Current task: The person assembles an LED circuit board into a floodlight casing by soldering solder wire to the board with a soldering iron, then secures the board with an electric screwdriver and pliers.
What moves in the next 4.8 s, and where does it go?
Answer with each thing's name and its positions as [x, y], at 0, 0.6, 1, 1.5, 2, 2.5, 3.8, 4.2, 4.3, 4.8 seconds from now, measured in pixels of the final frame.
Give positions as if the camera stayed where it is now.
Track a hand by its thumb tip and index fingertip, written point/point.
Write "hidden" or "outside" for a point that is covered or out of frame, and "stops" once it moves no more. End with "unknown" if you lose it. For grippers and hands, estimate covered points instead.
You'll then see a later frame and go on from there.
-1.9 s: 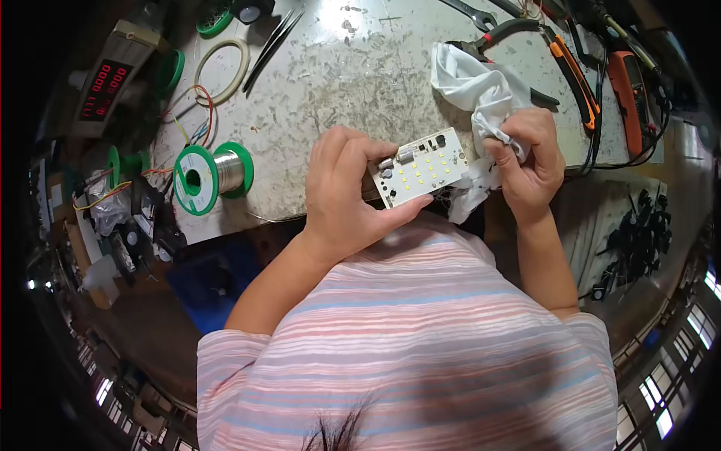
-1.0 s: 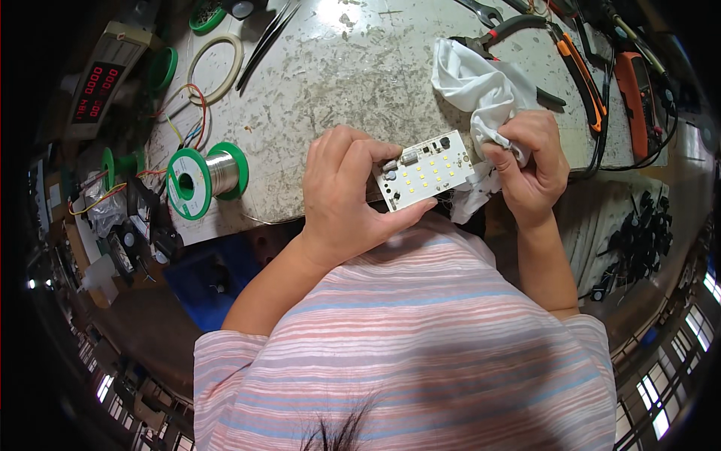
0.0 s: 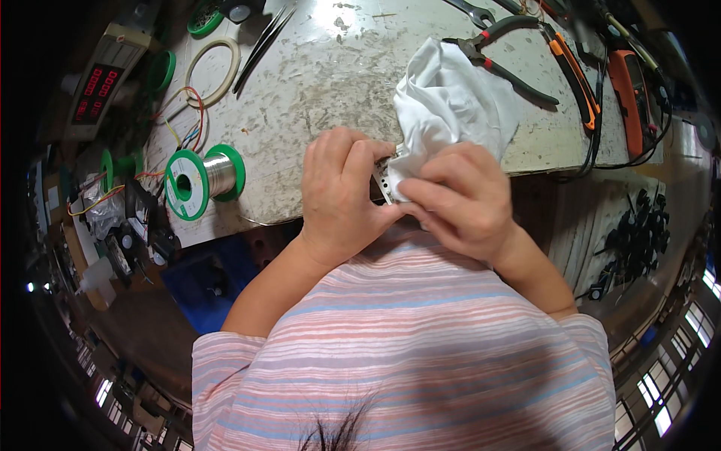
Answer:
white LED circuit board: [389, 180] [415, 163] [394, 123] [361, 64] [366, 68] [368, 68] [369, 71] [369, 72] [369, 72] [364, 75]
white cleaning cloth: [448, 115] [471, 106] [491, 109] stops
left hand: [410, 192]/[390, 152] [407, 187]/[389, 150] [394, 161]/[352, 108] [365, 102]/[324, 58] [369, 105]/[327, 60] [371, 108]/[330, 61] [378, 108]/[335, 56] [377, 108]/[334, 57] [377, 109]/[332, 59] [372, 110]/[329, 63]
right hand: [422, 198]/[420, 179] [453, 157]/[458, 147] [491, 120]/[501, 113] [483, 123]/[490, 114] stops

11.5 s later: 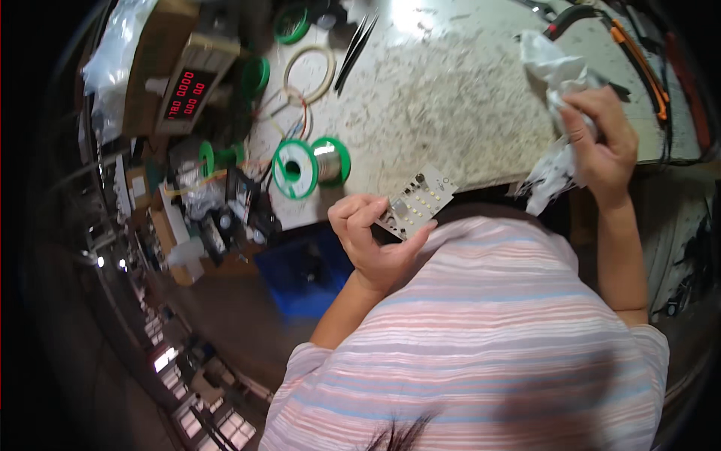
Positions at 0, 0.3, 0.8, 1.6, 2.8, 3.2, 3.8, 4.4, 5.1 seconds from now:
white LED circuit board: [416, 203] [386, 239] [369, 249] [460, 170] [469, 117] [474, 120] [460, 130] [470, 126] [477, 122]
white cleaning cloth: [562, 107] [573, 106] [579, 94] [561, 99] [561, 105] [548, 97] [526, 87] [525, 81] [538, 80]
left hand: [429, 224]/[383, 201] [400, 254]/[363, 241] [379, 264]/[348, 248] [460, 201]/[423, 163] [477, 149]/[438, 103] [477, 150]/[446, 106] stops
right hand: [563, 111]/[568, 101] [570, 113]/[568, 98] [579, 104]/[573, 91] [560, 113]/[562, 104] [554, 119]/[560, 109] unknown

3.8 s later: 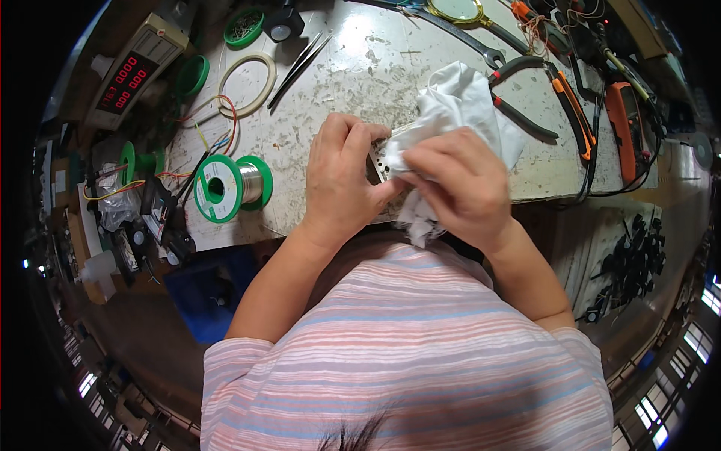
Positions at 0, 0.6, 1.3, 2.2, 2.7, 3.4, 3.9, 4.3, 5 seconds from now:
white LED circuit board: [389, 158] [399, 155] [407, 152] [379, 155] [363, 157] [344, 133] [324, 110] [315, 109] [311, 116]
white cleaning cloth: [457, 122] [457, 116] [471, 116] [476, 116] [442, 123] [423, 117] [399, 138] [387, 136] [493, 157]
right hand: [415, 172]/[418, 155] [417, 165]/[419, 153] [447, 165]/[438, 157] [449, 171]/[440, 161] [409, 175]/[411, 165] [399, 138]/[403, 130] [430, 84]/[430, 75] [412, 81]/[414, 68] [628, 294]/[628, 293]

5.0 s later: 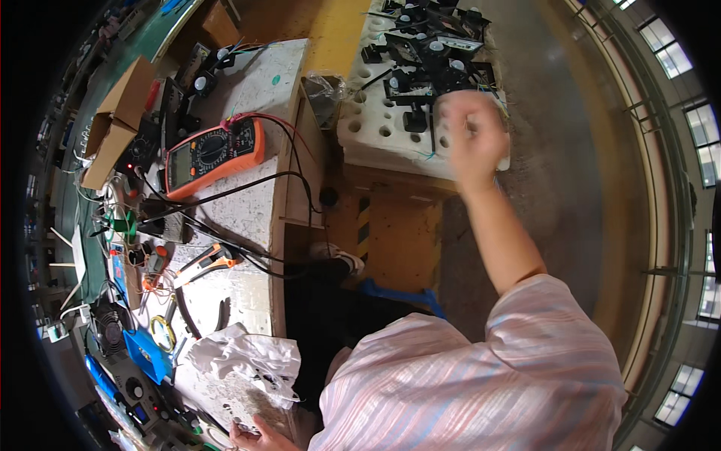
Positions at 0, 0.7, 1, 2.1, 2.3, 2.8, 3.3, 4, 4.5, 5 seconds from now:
white LED circuit board: [246, 410] [240, 411] [241, 413] [253, 398] [253, 396] [253, 394] [256, 402] [254, 394] [254, 393] [251, 398]
white cleaning cloth: [248, 359] [248, 359] [248, 359] [248, 359] [248, 359] [238, 385] [229, 390] [214, 367] [196, 392] [196, 392]
left hand: [247, 416]/[230, 420] [238, 413]/[222, 416] [241, 419]/[224, 422] [271, 398]/[243, 409] [270, 396]/[243, 407] [272, 395]/[245, 403] [268, 399]/[243, 407] [272, 395]/[247, 404] [273, 395]/[246, 403] [269, 399]/[244, 407]
right hand: [441, 110]/[442, 108] [493, 122]/[498, 114] [498, 125]/[500, 117] [454, 59]/[455, 48] [285, 226]/[267, 212] [244, 377]/[226, 393] [265, 399]/[257, 407] [209, 335]/[180, 337] [197, 363]/[184, 362] [109, 202]/[118, 199]

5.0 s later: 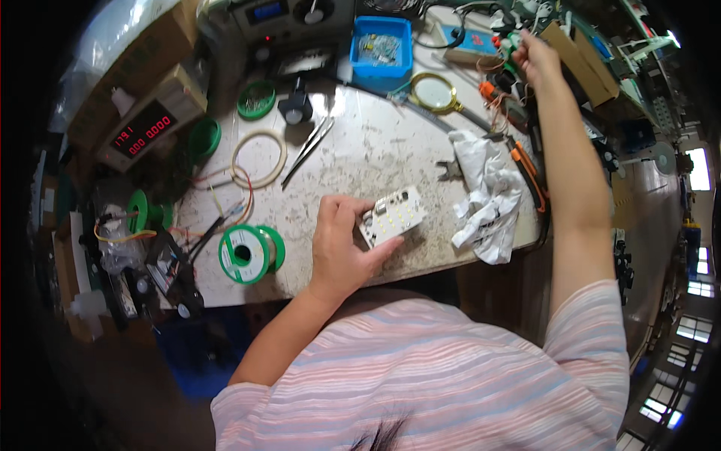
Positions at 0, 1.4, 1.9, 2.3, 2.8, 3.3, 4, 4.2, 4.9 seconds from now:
pair of red and black test probes: [513, 47] [467, 211] [475, 203] [476, 205] [465, 208] [434, 208] [431, 208] [429, 206] [407, 189]
right hand: [525, 30]/[525, 41] [440, 216]/[447, 206] [449, 203]/[451, 197] [449, 204]/[453, 200] [444, 201]/[436, 195] [399, 213]/[401, 205] [395, 213]/[398, 210] [395, 214]/[398, 208] [376, 209]/[381, 195]

